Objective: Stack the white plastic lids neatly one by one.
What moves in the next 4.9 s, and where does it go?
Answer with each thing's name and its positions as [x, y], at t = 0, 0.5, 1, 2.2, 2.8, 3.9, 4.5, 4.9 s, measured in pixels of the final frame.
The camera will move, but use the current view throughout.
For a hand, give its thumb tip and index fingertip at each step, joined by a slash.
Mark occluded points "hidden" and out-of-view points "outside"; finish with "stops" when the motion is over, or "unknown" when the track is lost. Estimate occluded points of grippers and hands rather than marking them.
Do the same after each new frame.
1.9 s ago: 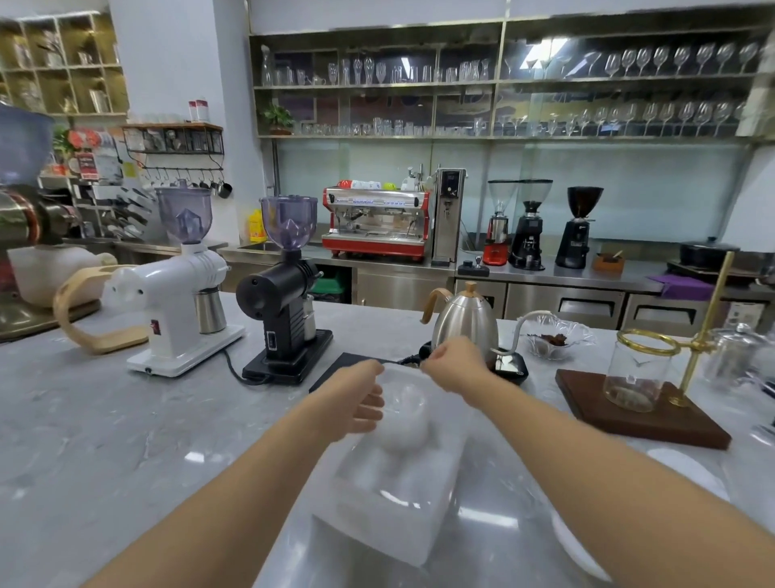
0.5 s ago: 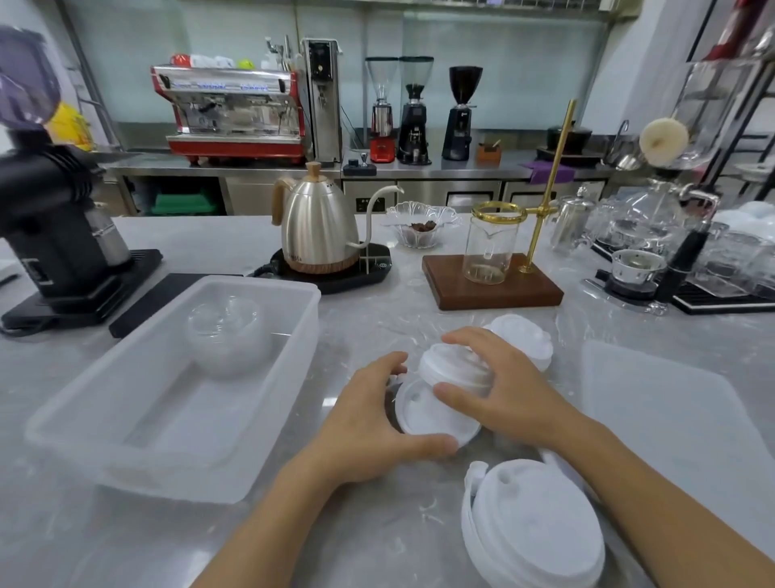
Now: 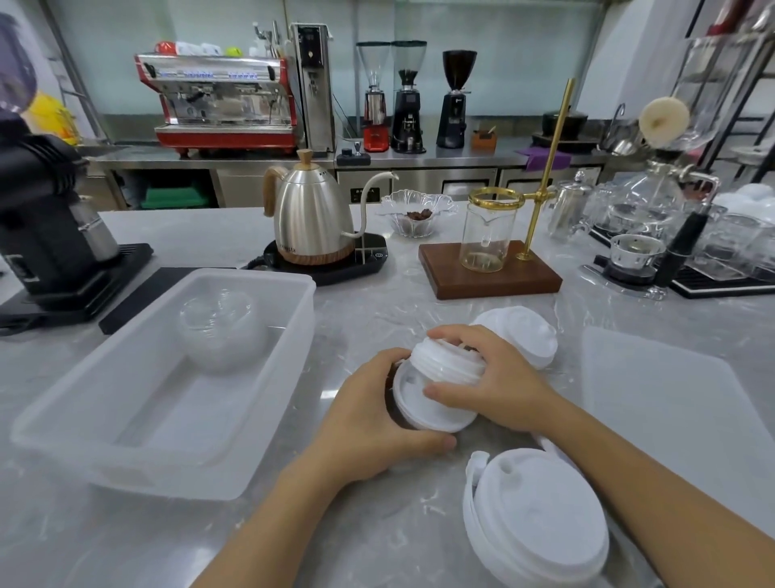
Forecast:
stack of white plastic lids: [431, 395] [431, 360] [406, 362] [405, 373] [426, 361] [421, 378] [418, 366] [421, 374]
small bunch of white plastic lids: [447, 361] [479, 321] [458, 334] [460, 337] [437, 355] hidden hidden hidden
left hand: [458, 447]/[428, 358] [437, 403]/[403, 339] [397, 342]/[418, 341] [415, 377]/[414, 343] [395, 339]/[433, 335] [430, 363]/[423, 342] [436, 372]/[423, 339] [447, 373]/[430, 347]
right hand: [426, 391]/[426, 334] [497, 300]/[473, 304] [457, 325]/[451, 315] [464, 331]/[478, 302] [443, 345]/[481, 361] [436, 374]/[441, 348] [435, 372]/[437, 332] [445, 359]/[459, 347]

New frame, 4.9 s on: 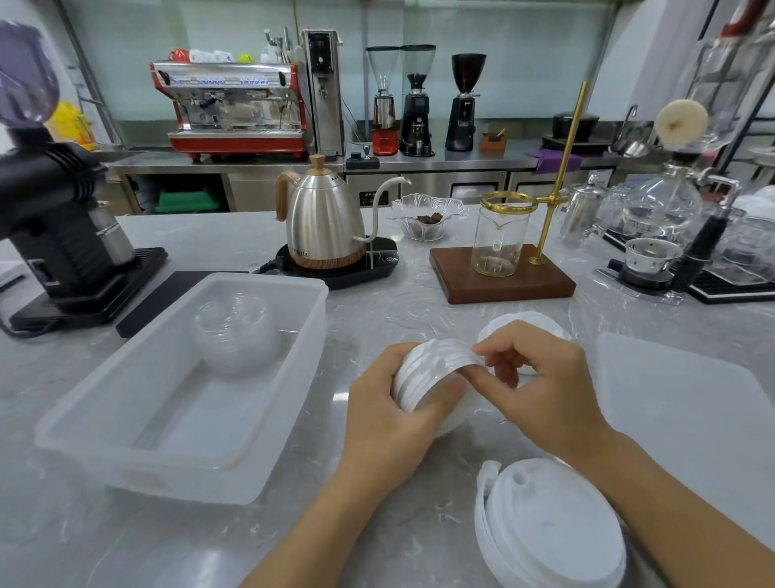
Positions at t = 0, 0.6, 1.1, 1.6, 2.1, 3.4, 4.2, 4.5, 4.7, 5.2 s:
stack of white plastic lids: [436, 381] [453, 397] [449, 397] [448, 401] [439, 381] [434, 378] [435, 373] [439, 371] [437, 367] [435, 356]
left hand: [463, 380]/[444, 353] [412, 350]/[458, 364] [435, 377]/[454, 370] [452, 383]/[452, 368] [443, 394]/[446, 354] [449, 387]/[443, 351] [437, 389]/[435, 353] [441, 386]/[438, 350] [439, 379]/[422, 338] [426, 369]/[447, 341]
right hand: [461, 366]/[474, 354] [468, 368]/[488, 364] [466, 372]/[486, 365] [460, 382]/[469, 352] [460, 376]/[463, 354] [475, 375]/[482, 373] [459, 394]/[458, 324] [460, 393]/[457, 341] [460, 394]/[456, 341] [461, 389]/[466, 333]

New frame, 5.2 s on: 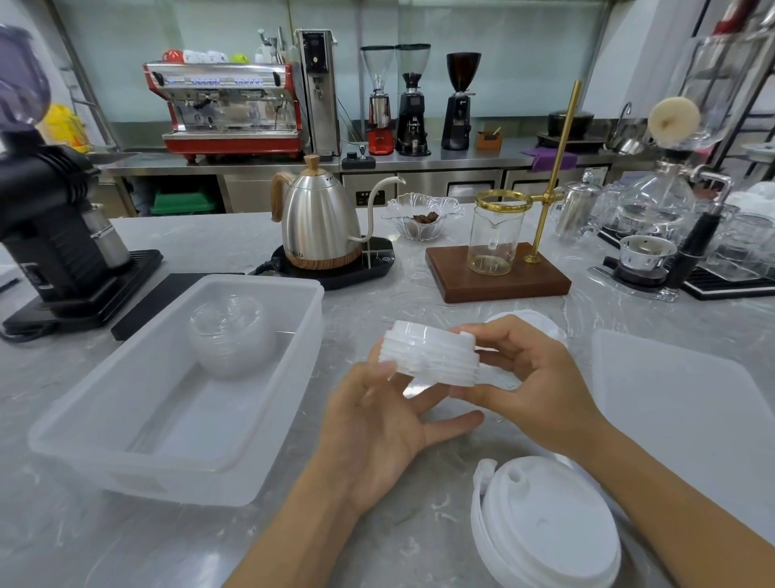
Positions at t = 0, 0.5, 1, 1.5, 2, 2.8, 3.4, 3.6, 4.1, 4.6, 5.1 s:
stack of white plastic lids: [429, 355] [424, 369] [426, 373] [433, 384] [424, 396] [406, 387] [410, 388] [411, 387] [426, 383] [442, 396] [432, 392]
white plastic lid: [530, 325] [530, 325] [530, 325] [530, 325] [530, 325] [526, 335] [526, 333] [540, 318] [482, 375] [473, 389] [461, 385]
left hand: [419, 368]/[441, 340] [399, 339]/[426, 344] [423, 360]/[422, 337] [444, 383]/[426, 332] [424, 352]/[440, 358] [394, 342]/[418, 341] [395, 344]/[418, 341] [407, 341]/[421, 350] [464, 386]/[426, 320] [495, 430]/[448, 333] [465, 389]/[430, 324]
right hand: [456, 388]/[460, 332] [466, 367]/[452, 360] [457, 366]/[455, 371] [462, 372]/[459, 381] [446, 390]/[433, 373] [499, 362]/[525, 295] [499, 362]/[524, 300] [503, 341]/[535, 278] [471, 376]/[442, 338] [465, 374]/[440, 364] [449, 362]/[426, 366]

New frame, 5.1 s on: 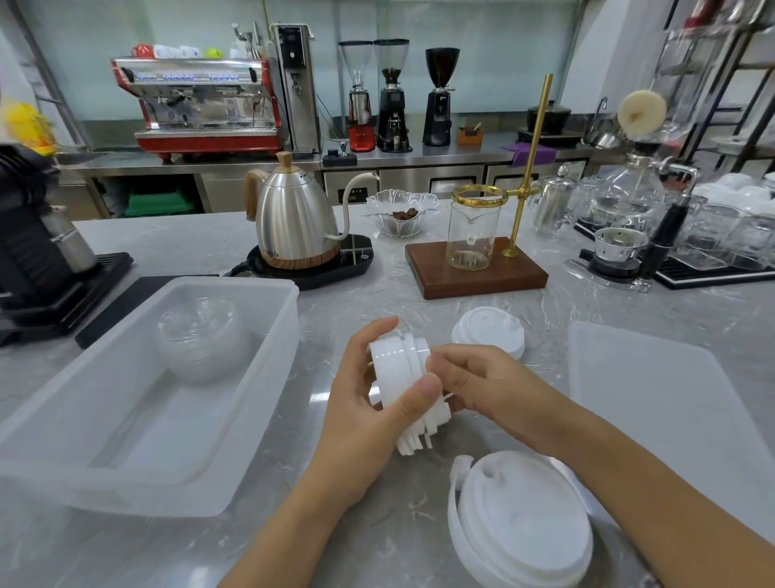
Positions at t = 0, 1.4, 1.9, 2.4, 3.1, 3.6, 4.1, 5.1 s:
stack of white plastic lids: [407, 390] [415, 401] [387, 392] [383, 391] [401, 396] [410, 401] [414, 401] [386, 385]
white plastic lid: [489, 331] [489, 331] [486, 333] [484, 320] [428, 395] [433, 400] [437, 398] hidden
left hand: [439, 386]/[404, 321] [437, 385]/[422, 341] [385, 354]/[391, 339] [380, 352]/[385, 335] [415, 364]/[408, 330] [423, 373]/[418, 334] [436, 393]/[419, 338] [407, 367]/[395, 333]
right hand: [424, 360]/[402, 364] [428, 347]/[429, 385] [472, 346]/[488, 290] [467, 338]/[486, 275] [421, 367]/[428, 368] [431, 336]/[426, 390] [437, 335]/[416, 386] [436, 335]/[411, 365]

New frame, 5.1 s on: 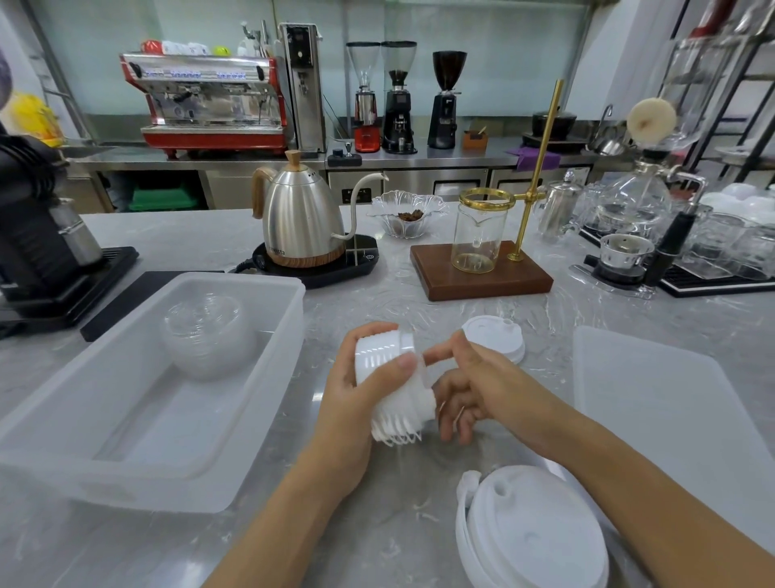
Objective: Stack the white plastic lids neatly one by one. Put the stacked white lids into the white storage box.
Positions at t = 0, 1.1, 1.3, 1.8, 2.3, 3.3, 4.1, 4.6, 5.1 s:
stack of white plastic lids: [394, 386] [374, 383] [374, 382] [382, 379] [414, 394] [403, 389] [430, 361] [428, 375] [428, 349]
white plastic lid: [493, 338] [479, 375] [477, 353] [461, 352] [443, 389] hidden hidden hidden hidden
left hand: [416, 368]/[403, 333] [377, 342]/[386, 350] [370, 344]/[384, 347] [392, 348]/[385, 323] [434, 374]/[417, 327] [418, 372]/[410, 326] [405, 346]/[402, 352] [396, 365]/[401, 367] [404, 333]/[404, 347]
right hand: [444, 336]/[417, 366] [463, 398]/[468, 326] [456, 377]/[468, 312] [468, 344]/[456, 317] [440, 360]/[431, 367] [443, 342]/[437, 382] [456, 341]/[447, 339] [456, 360]/[454, 341] [454, 331]/[450, 313]

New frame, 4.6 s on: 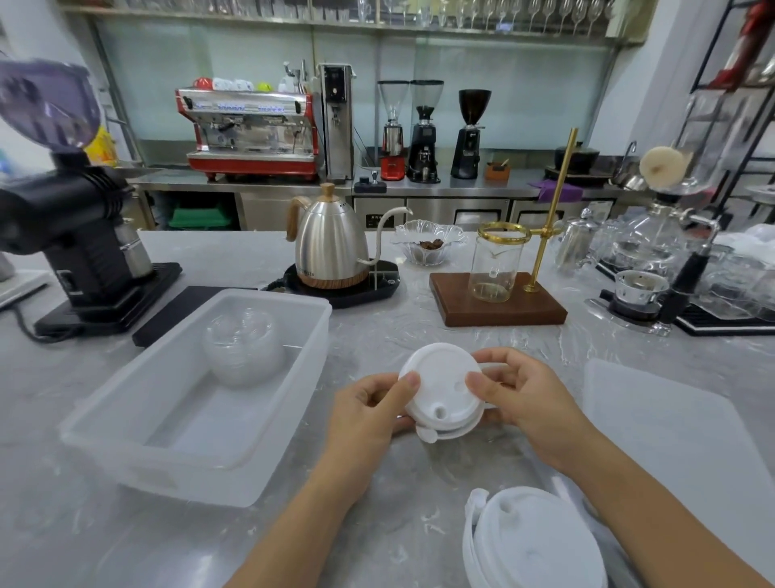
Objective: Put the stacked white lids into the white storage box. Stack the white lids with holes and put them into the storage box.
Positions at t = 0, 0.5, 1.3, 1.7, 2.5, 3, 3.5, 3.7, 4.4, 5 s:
stack of white plastic lids: [442, 390] [443, 365] [211, 330] [233, 386] [257, 389] [260, 389] [258, 392] stops
left hand: [412, 379]/[417, 382] [422, 349]/[420, 362] [181, 304]/[191, 338] [201, 362]/[205, 385] [238, 373]/[236, 383] [217, 391]/[236, 389] [237, 375]/[217, 392] [237, 373]/[215, 376] [273, 300]/[256, 313] [484, 528]/[460, 510]
right hand: [469, 377]/[468, 360] [468, 350]/[465, 333] [245, 274]/[248, 286] [267, 344]/[286, 354] [286, 360]/[295, 347] [276, 345]/[285, 335] [287, 353]/[278, 362] [289, 351]/[285, 360] [283, 288]/[280, 291] [547, 496]/[538, 473]

